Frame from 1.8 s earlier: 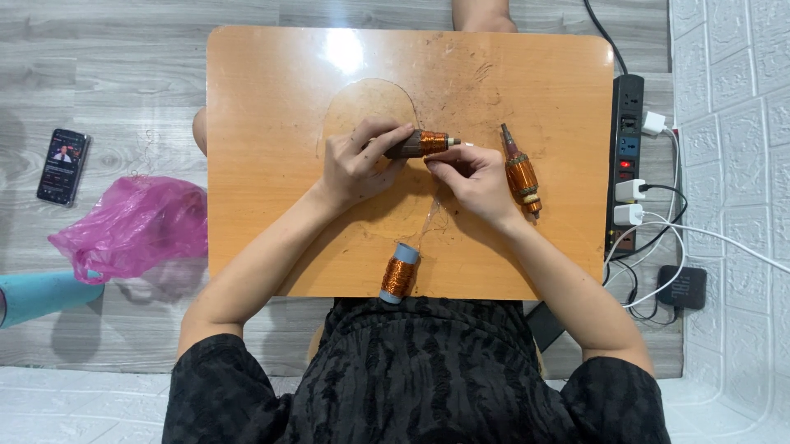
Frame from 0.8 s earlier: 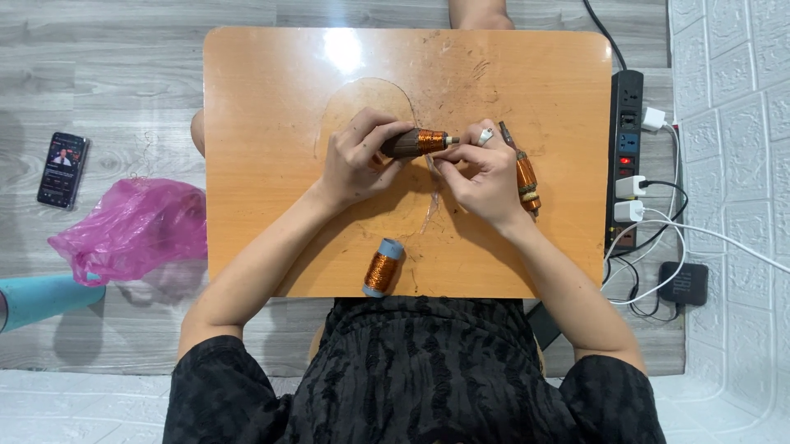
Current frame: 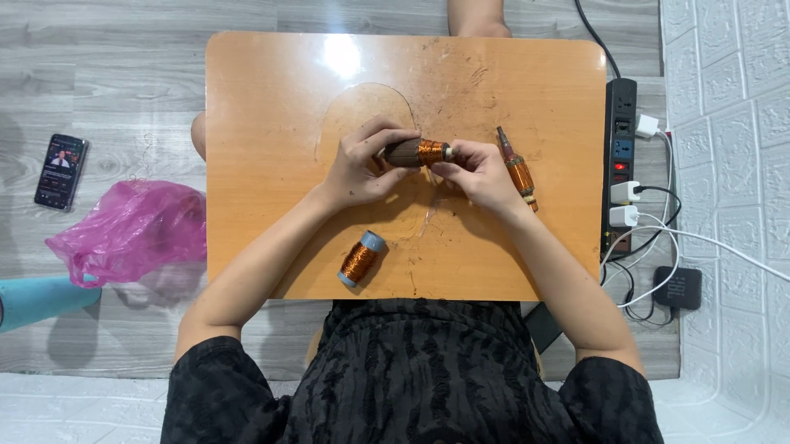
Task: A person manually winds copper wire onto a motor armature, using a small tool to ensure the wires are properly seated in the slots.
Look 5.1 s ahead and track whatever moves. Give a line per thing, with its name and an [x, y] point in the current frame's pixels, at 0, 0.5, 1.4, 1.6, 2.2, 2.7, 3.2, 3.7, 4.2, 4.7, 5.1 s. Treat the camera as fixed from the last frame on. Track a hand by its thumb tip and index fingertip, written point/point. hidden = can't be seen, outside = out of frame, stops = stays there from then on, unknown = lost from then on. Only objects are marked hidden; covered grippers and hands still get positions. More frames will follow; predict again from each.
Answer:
motor armature with brown core and partial copper winding: [413, 152] [424, 184] [418, 156] [418, 149] [409, 134] [408, 133] [411, 141] [422, 178] [423, 173] [420, 148] [415, 142]
left hand: [418, 161]/[419, 133] [413, 170]/[425, 171] [409, 150]/[415, 152] [406, 142]/[413, 143] [385, 128]/[402, 125] [382, 131]/[401, 119] [399, 139]/[406, 124] [406, 169]/[419, 167] [413, 161]/[418, 166] [404, 137]/[416, 139] [402, 138]/[412, 125]
right hand: [428, 169]/[432, 171] [441, 160]/[439, 159] [435, 165]/[435, 162] [431, 169]/[431, 166] [425, 177]/[424, 177] [426, 176]/[426, 175] [428, 169]/[426, 169] [435, 153]/[436, 152] [437, 157]/[442, 158] [427, 166]/[429, 169] [430, 165]/[427, 165]

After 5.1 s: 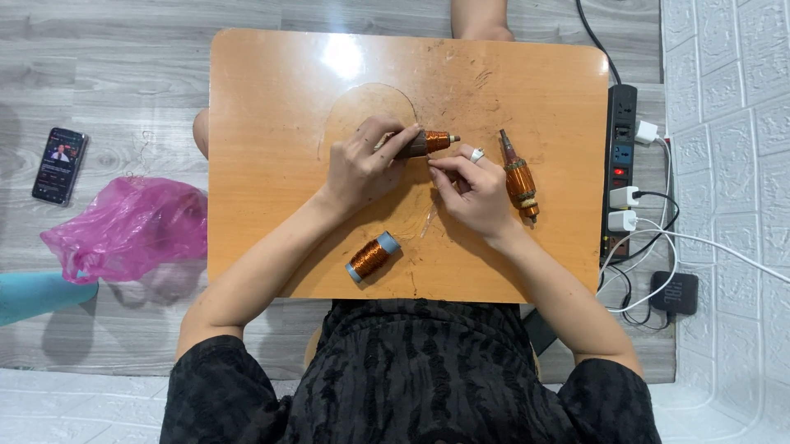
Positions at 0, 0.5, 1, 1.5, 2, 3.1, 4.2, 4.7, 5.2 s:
motor armature with brown core and partial copper winding: [417, 143] [422, 145] [429, 146] [420, 140] [414, 145] [411, 136] [400, 137] stops
left hand: [404, 139]/[415, 126] [427, 156]/[424, 126] [420, 145]/[435, 131] [414, 138]/[429, 127] [412, 129]/[428, 127] [409, 130]/[424, 125] [391, 122]/[409, 114] [389, 121]/[408, 113] [410, 138]/[410, 110]
right hand: [432, 166]/[429, 166] [438, 158]/[438, 159] [445, 157]/[445, 156] [439, 159]/[438, 155] [434, 157]/[432, 152] [428, 171]/[414, 153] [416, 180]/[404, 166] stops

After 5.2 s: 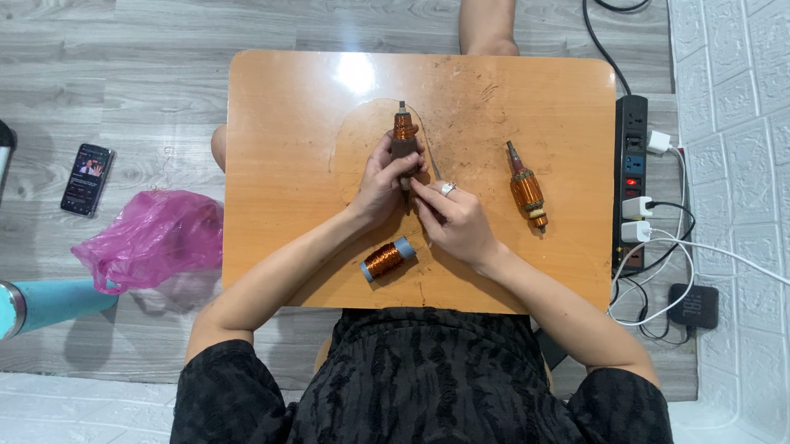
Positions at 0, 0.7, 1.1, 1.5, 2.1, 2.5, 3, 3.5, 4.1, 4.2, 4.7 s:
motor armature with brown core and partial copper winding: [404, 148] [413, 141] [409, 140] [405, 139] [408, 141] [411, 144] [414, 149] [422, 158] [429, 173] [426, 171] [420, 162]
blue-grey spool of copper wire: [386, 259] [386, 259] [386, 259] [386, 259] [391, 257] [401, 258] [393, 267] [391, 284] [397, 302] stops
left hand: [413, 154]/[414, 127] [420, 154]/[419, 123] [414, 150]/[413, 125] [414, 149]/[407, 126] [418, 151]/[408, 131] [419, 154]/[411, 132] [423, 159]/[417, 134] [429, 172]/[430, 142] [429, 195]/[437, 152] [426, 194]/[435, 151] [419, 186]/[430, 139]
right hand: [419, 197]/[410, 186] [420, 198]/[413, 179] [427, 191]/[417, 175] [425, 191]/[414, 180] [428, 185]/[419, 177] [431, 183]/[424, 178] [437, 179]/[427, 176] [437, 172]/[439, 171] [451, 160]/[455, 163] [451, 160]/[454, 164] [451, 169]/[452, 169]

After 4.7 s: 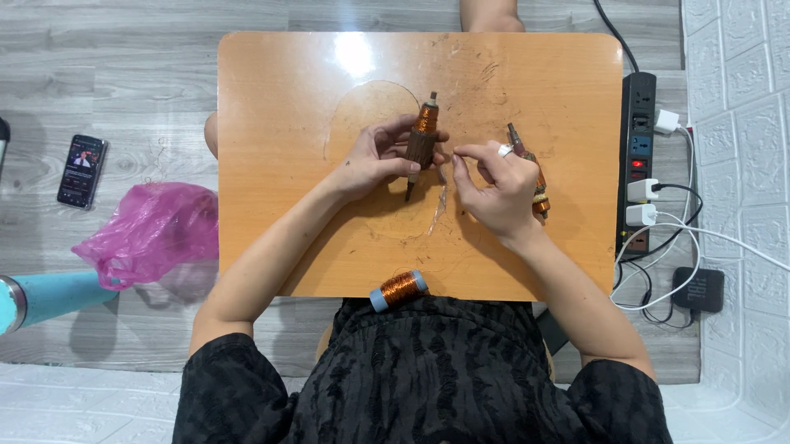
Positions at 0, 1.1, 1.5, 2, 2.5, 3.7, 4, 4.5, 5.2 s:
motor armature with brown core and partial copper winding: [421, 146] [422, 140] [423, 139] [419, 137] [426, 136] [434, 146] [434, 150] [434, 156] [432, 157]
left hand: [420, 171]/[431, 121] [426, 166]/[427, 107] [426, 162]/[425, 106] [425, 160]/[412, 102] [427, 159]/[422, 107] [430, 170]/[436, 114] [429, 171]/[439, 118] [425, 177]/[439, 126] [427, 174]/[440, 130]
right hand: [453, 152]/[454, 152] [430, 172]/[432, 167] [432, 176]/[432, 175] [434, 177]/[433, 174] [440, 169]/[438, 165] [441, 164]/[444, 162] [442, 158]/[443, 157] [452, 150]/[455, 151] [455, 153]/[459, 152]

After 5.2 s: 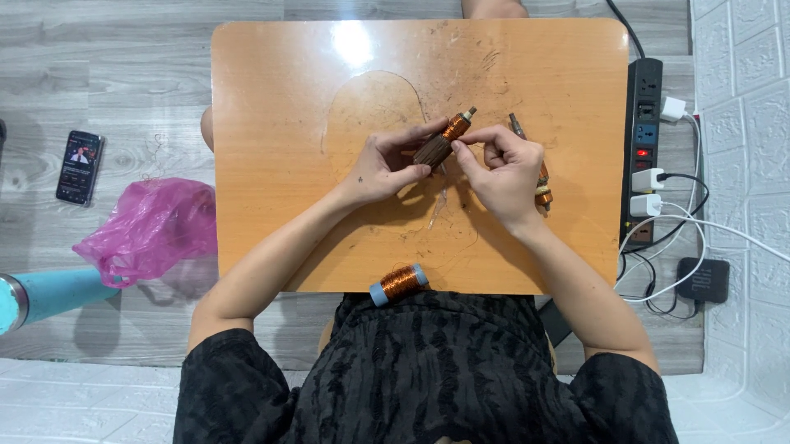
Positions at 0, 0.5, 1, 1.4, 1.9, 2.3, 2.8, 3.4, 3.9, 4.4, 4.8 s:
left hand: [429, 167]/[442, 121] [431, 171]/[441, 124] [417, 167]/[444, 127] [429, 167]/[441, 125] [423, 174]/[441, 126] [423, 175]/[438, 124] [423, 173]/[436, 120] [423, 168]/[432, 114] [423, 167]/[433, 110] [427, 164]/[432, 100] [428, 151]/[433, 106]
right hand: [458, 144]/[462, 143] [461, 145]/[464, 142] [460, 146]/[463, 143] [457, 149]/[462, 144] [445, 157]/[453, 154] [450, 155]/[457, 154] [454, 154]/[459, 153] [444, 158]/[448, 156] [439, 159]/[442, 154] stops

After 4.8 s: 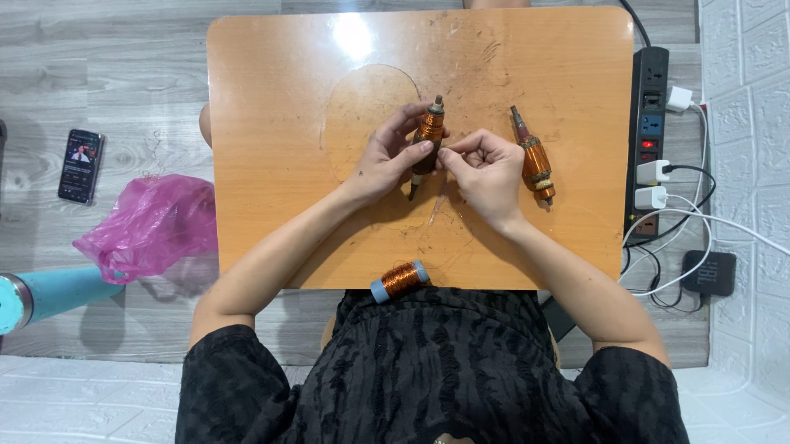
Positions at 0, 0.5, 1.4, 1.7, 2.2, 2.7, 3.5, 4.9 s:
motor armature with brown core and partial copper winding: [426, 146] [426, 154] [422, 140] [419, 135] [419, 133] [422, 137] [411, 126] [413, 127]
left hand: [428, 147]/[433, 101] [436, 157]/[436, 112] [419, 133]/[409, 92] [413, 129]/[401, 87] [412, 131]/[399, 84] [414, 143]/[401, 93] [397, 114]/[395, 73] [411, 134]/[408, 83]
right hand: [438, 154]/[442, 150] [444, 156]/[448, 152] [432, 167]/[434, 166] [430, 169]/[433, 169] [440, 163]/[444, 164] [449, 167]/[458, 171] [444, 159]/[446, 158] [443, 156]/[445, 161]

